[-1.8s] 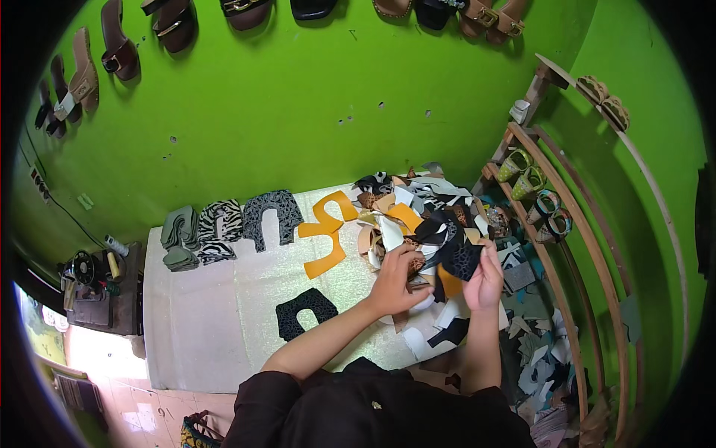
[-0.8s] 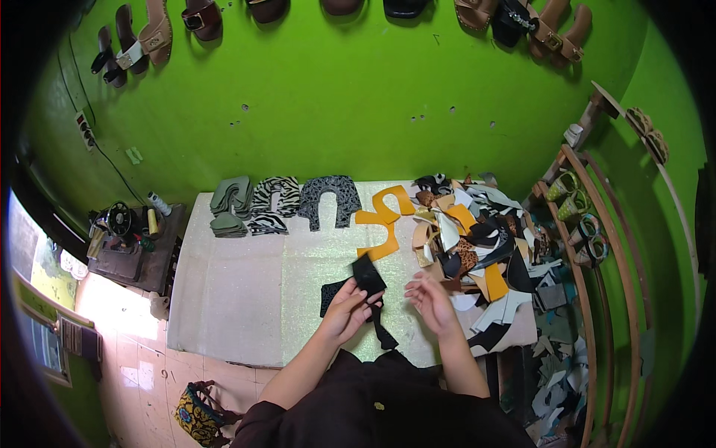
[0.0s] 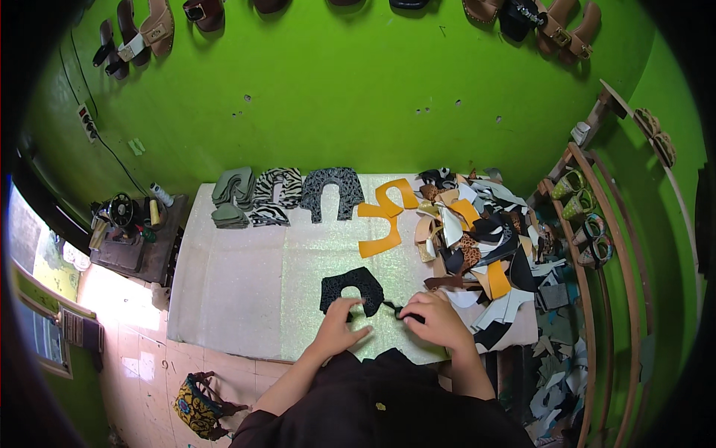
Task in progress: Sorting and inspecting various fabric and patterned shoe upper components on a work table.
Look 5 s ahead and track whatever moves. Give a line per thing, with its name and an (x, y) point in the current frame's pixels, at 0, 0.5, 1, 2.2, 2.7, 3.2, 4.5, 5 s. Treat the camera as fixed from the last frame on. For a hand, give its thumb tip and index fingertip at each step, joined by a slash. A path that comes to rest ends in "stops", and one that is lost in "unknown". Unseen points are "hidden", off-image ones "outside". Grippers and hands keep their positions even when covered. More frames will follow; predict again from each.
black patterned shoe upper: (405, 314) (370, 296) (349, 285) stops
left hand: (372, 329)/(364, 304) (350, 298)/(346, 299) (331, 285)/(323, 284) (346, 288)/(339, 269) (360, 282)/(358, 265) (413, 273)/(414, 256) (450, 269)/(459, 259) (477, 279)/(483, 270)
right hand: (407, 318)/(404, 312) (383, 290)/(387, 290) (362, 274)/(368, 269) (528, 217)/(530, 214) (526, 209)/(530, 208) (507, 243)/(507, 238) (495, 225)/(499, 218) (454, 223)/(460, 199)

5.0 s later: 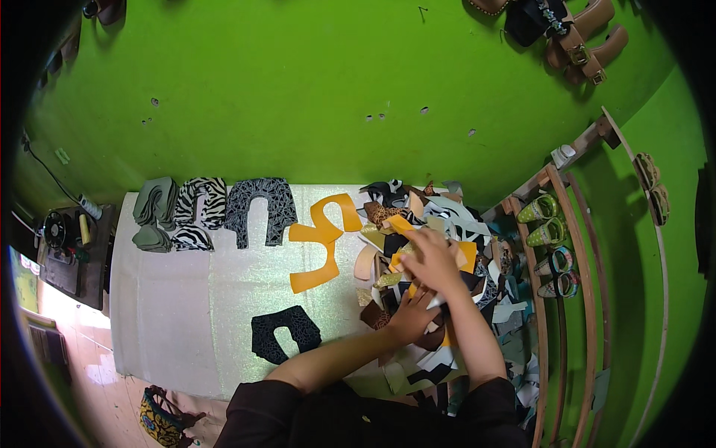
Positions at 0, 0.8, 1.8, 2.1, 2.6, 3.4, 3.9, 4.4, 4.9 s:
black patterned shoe upper: hidden (425, 230) (321, 425) (305, 422) (275, 351) (275, 335) (281, 341) (298, 343) (298, 343)
left hand: (428, 318)/(435, 307) (420, 310)/(423, 286) (308, 386)/(310, 376) (295, 357)/(293, 345) (257, 322)/(257, 318) (283, 329)/(272, 303) (284, 333)/(283, 319) (287, 337)/(287, 315) (306, 320)/(301, 298)
right hand: (405, 260)/(415, 230) (448, 237)/(449, 232) (333, 331)/(329, 326) (329, 351)/(323, 340) (306, 321)/(312, 330) (294, 332)/(285, 304) (295, 332)/(297, 318) (297, 330)/(296, 309) (356, 304)/(366, 273)

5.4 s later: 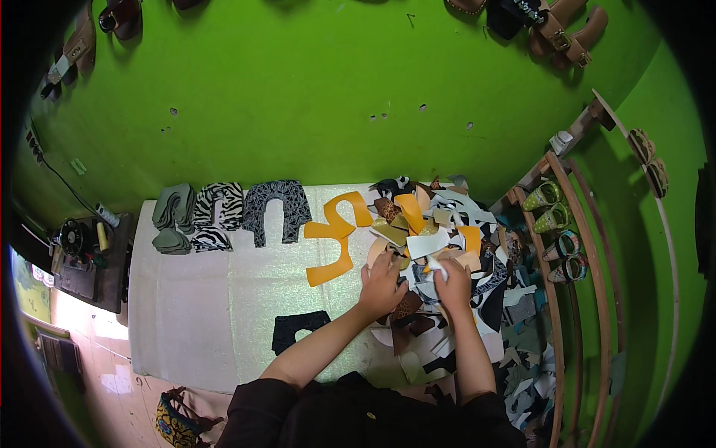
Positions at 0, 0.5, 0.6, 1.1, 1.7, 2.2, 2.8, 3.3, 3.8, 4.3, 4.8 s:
black patterned shoe upper: hidden hidden hidden hidden hidden hidden hidden (390, 265) (387, 268) (334, 293) (327, 342)
black patterned shoe upper: hidden hidden hidden hidden (399, 249) (371, 253) (373, 268) (375, 283) (371, 277) (323, 303) hidden
bunch of yellow, tan and gold cutouts: (447, 255) (451, 256) (449, 256) (464, 253) (466, 259) (472, 261) (481, 262) (484, 270) (477, 259) (435, 252) (435, 252)
left hand: (407, 287)/(397, 256) (429, 314)/(426, 295) (425, 316)/(425, 298) (432, 264)/(421, 263) (388, 240)/(393, 235) (419, 259)/(422, 249) (397, 294)/(406, 289) (389, 233)/(389, 252) (395, 253)/(383, 257) (324, 276)/(323, 284) (321, 324)/(320, 326)
right hand: (436, 273)/(437, 264) (408, 275)/(435, 244) (416, 275)/(435, 245) (453, 269)/(457, 249) (459, 270)/(461, 256) (464, 274)/(467, 258) (477, 273)/(482, 261) (487, 279)/(487, 266) (466, 265)/(495, 246) (386, 289)/(424, 244) (426, 269)/(467, 244)

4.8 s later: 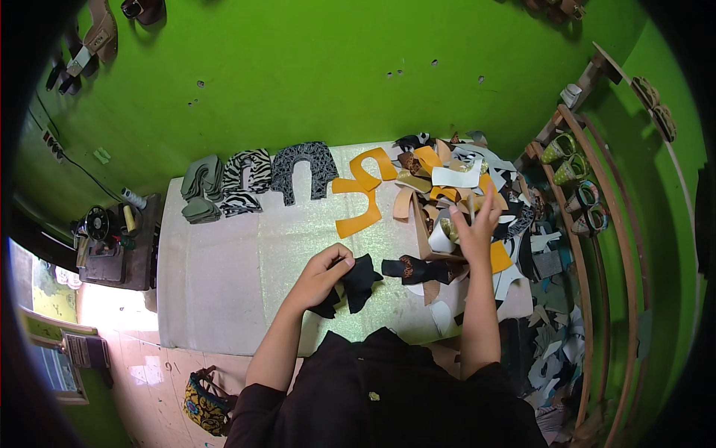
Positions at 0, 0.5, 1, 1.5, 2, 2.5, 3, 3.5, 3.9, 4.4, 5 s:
black patterned shoe upper: (359, 281) (362, 294) (359, 296) (295, 297) (314, 294) (318, 294) (324, 279) (330, 274) (331, 272) (323, 280) (323, 280)
black patterned shoe upper: hidden hidden hidden (273, 290) (317, 333) (317, 333) (317, 333) (317, 333) (317, 333) (319, 332) (307, 315)
left hand: (353, 261)/(352, 265) (369, 273)/(367, 276) (350, 277)/(350, 278) (310, 311)/(308, 304) (326, 310)/(321, 289) (332, 305)/(319, 280) (311, 278)/(309, 280) (337, 287)/(326, 258) (336, 286)/(332, 263) (320, 340)/(312, 323) (310, 317)/(297, 300)
right hand: (453, 209)/(491, 184) (480, 209)/(506, 191) (383, 287)/(382, 284) (328, 288)/(315, 292) (346, 276)/(328, 279) (348, 278)/(343, 270) (358, 275)/(362, 279) (345, 280)/(351, 256) (346, 284)/(343, 264) (337, 281)/(341, 254) (319, 327)/(313, 304)

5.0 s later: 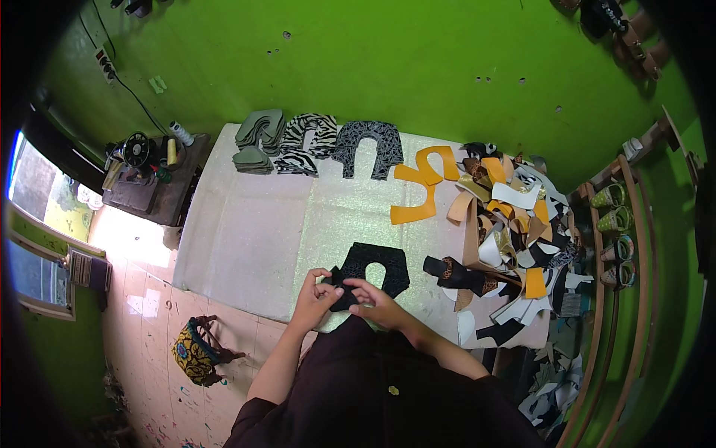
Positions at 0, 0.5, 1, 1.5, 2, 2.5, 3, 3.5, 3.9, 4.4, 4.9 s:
black patterned shoe upper: (340, 291) (369, 296) (383, 299) (387, 271) (379, 304) (381, 268) (380, 262) (380, 256) (390, 260) stops
left hand: (341, 294)/(332, 274) (357, 306)/(343, 275) (374, 307)/(369, 313) (381, 297)/(381, 261) (378, 315)/(379, 274) (342, 259)/(341, 255) (359, 253)/(351, 243) (368, 268)/(369, 245) (370, 262)/(375, 238) (365, 259)/(369, 238) (372, 257)/(367, 228)
right hand: (349, 306)/(346, 282) (376, 289)/(371, 274) (405, 289)/(403, 290) (387, 297)/(394, 270) (393, 318)/(382, 314) (398, 268)/(398, 263) (395, 268)/(401, 272) (380, 273)/(387, 246) (377, 264)/(384, 241) (378, 274)/(384, 252) (409, 294)/(416, 267)

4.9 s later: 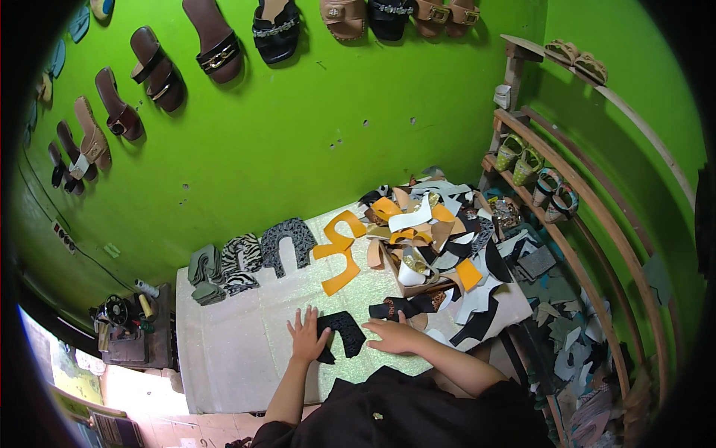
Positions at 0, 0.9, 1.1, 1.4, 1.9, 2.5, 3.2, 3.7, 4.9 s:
black fabric shoe upper: hidden hidden hidden hidden hidden (401, 194) (348, 266) (356, 265) (351, 323)
bunch of yellow, tan and gold cutouts: (416, 233) (424, 227) (452, 223) (462, 228) (473, 228) (477, 235) (448, 236) (418, 239) (398, 240)
left hand: (329, 330)/(314, 309) (400, 284)/(402, 272) (401, 273)/(401, 264) (409, 253)/(410, 250) (401, 232)/(402, 228) (395, 202)/(392, 198) (323, 234)/(329, 233) (345, 258)/(347, 254) (322, 345)/(317, 340)
right hand: (369, 344)/(365, 320) (420, 239)/(416, 221) (448, 229)/(452, 221) (455, 232)/(460, 226) (464, 232)/(471, 225) (473, 228)/(483, 221) (462, 228)/(470, 215) (428, 248)/(451, 218) (350, 321)/(339, 318)

